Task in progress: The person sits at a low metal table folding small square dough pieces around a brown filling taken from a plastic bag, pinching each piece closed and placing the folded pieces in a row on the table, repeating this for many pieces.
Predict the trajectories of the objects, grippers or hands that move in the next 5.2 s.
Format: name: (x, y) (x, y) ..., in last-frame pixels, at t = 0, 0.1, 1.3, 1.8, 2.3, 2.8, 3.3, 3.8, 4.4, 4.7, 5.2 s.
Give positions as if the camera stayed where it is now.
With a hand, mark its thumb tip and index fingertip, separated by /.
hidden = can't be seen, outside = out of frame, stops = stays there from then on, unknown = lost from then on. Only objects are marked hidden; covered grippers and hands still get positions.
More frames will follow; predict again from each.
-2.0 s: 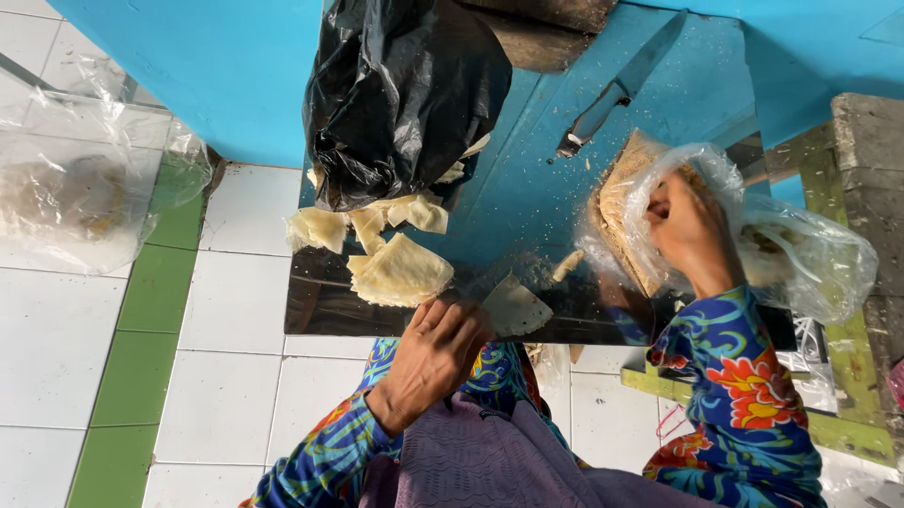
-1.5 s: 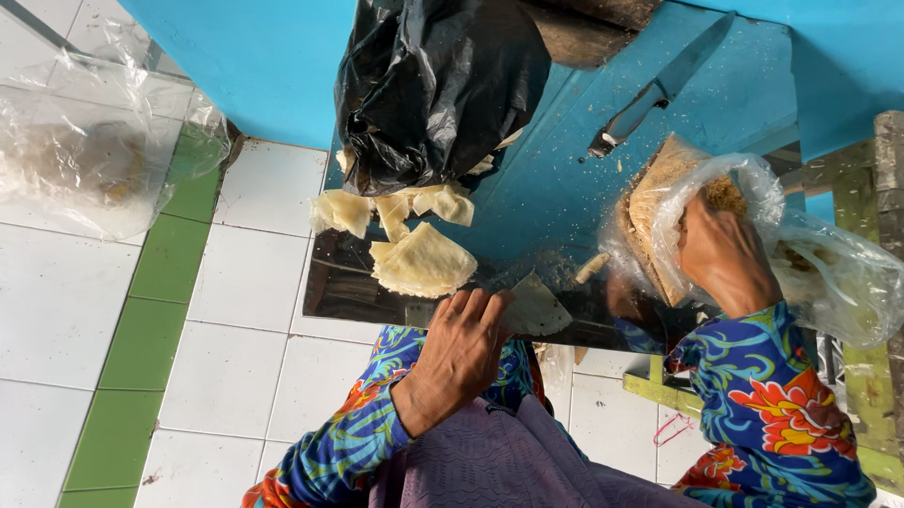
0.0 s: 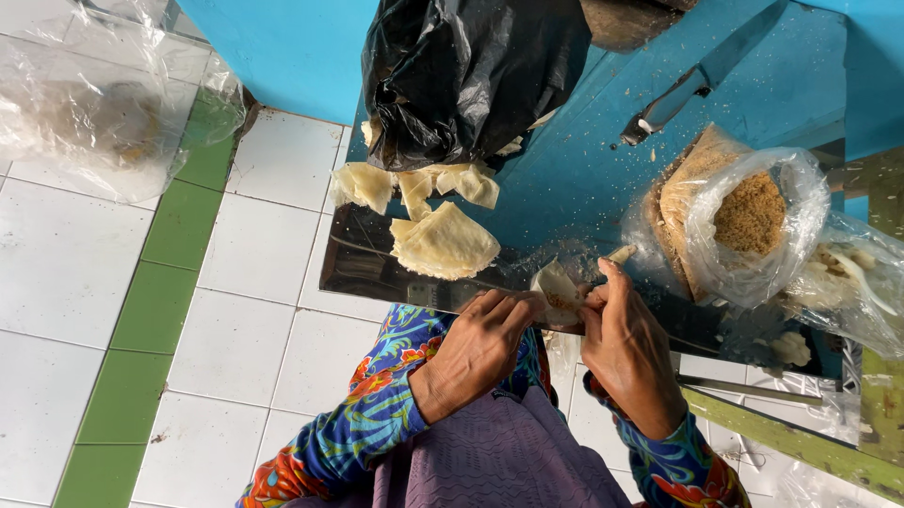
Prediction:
thin dough wrapper: (557, 294) (557, 295) (556, 289) (552, 290) (551, 279) (550, 268) (549, 256) (617, 232) stops
thin dough wrapper: hidden hidden hidden hidden hidden hidden hidden (442, 234) (463, 233) (545, 267) (529, 300)
left hand: (519, 326)/(537, 300) (517, 332)/(538, 302) (534, 315)/(545, 291) (543, 302)/(541, 283) (528, 301)/(538, 277) (528, 307)/(538, 281) (514, 281)/(526, 229) (439, 272)/(445, 248) (437, 262)/(444, 240) (495, 309)/(496, 280) (504, 336)/(507, 314)
right hand: (586, 312)/(603, 263) (587, 312)/(597, 266) (562, 298)/(579, 236) (558, 298)/(566, 241) (563, 286)/(579, 247) (564, 293)/(567, 260) (567, 268)/(577, 219) (474, 271)/(476, 214) (505, 227)/(512, 176) (568, 275)/(575, 250) (778, 389)/(787, 364)

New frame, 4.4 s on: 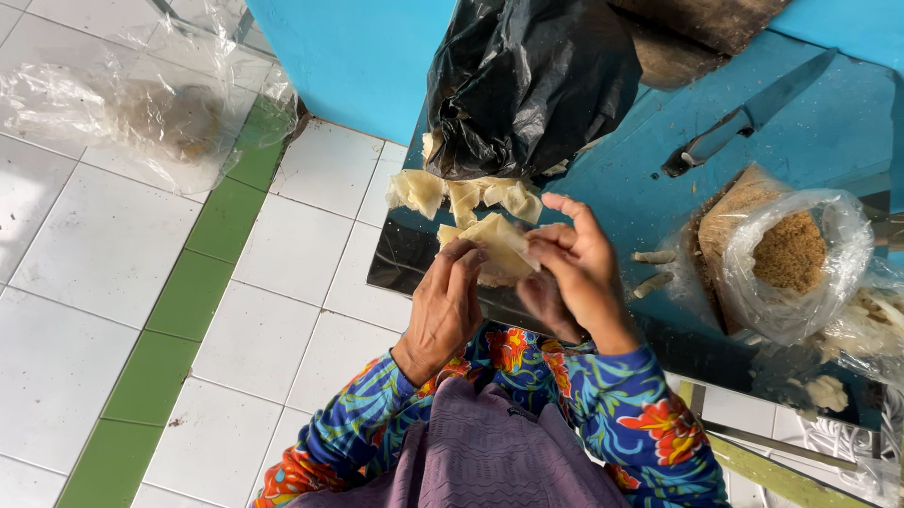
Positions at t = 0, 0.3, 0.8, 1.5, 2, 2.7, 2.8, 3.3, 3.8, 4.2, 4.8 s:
thin dough wrapper: (500, 247) (576, 287) (557, 319) (566, 315) (555, 311) (556, 315) (554, 315) (562, 317) (557, 315) (557, 317) (565, 313)
left hand: (472, 272)/(482, 251) (524, 323)/(528, 294) (529, 352)/(535, 331) (540, 346)/(553, 328) (538, 346)/(547, 328) (511, 339)/(534, 322) (511, 338)/(532, 322) (512, 342)/(537, 323) (527, 342)/(540, 323) (519, 347)/(542, 324) (526, 355)/(552, 329)
right hand: (540, 245)/(551, 197) (599, 297)/(608, 273) (810, 439)/(820, 413) (700, 369)/(666, 335) (595, 314)/(576, 280) (779, 283)/(777, 250) (753, 259)/(772, 227) (754, 261)/(782, 236) (574, 354)/(579, 318) (597, 350)/(580, 326) (583, 351)/(574, 335)

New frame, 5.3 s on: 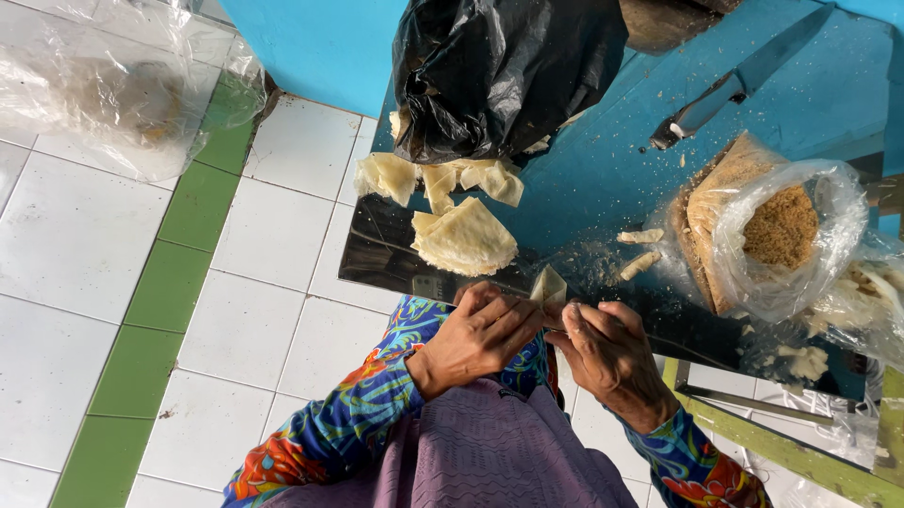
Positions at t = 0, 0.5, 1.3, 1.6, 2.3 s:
thin dough wrapper: (548, 292) (546, 285) (548, 283) (551, 277) (546, 261)
left hand: (520, 335)/(543, 315) (526, 319)/(538, 294) (521, 317)/(534, 291) (526, 305)/(535, 278) (510, 270)/(512, 223)
right hand: (558, 338)/(570, 306) (565, 302)/(578, 248) (553, 311)/(570, 272) (566, 293)/(584, 235) (557, 275)/(582, 209)

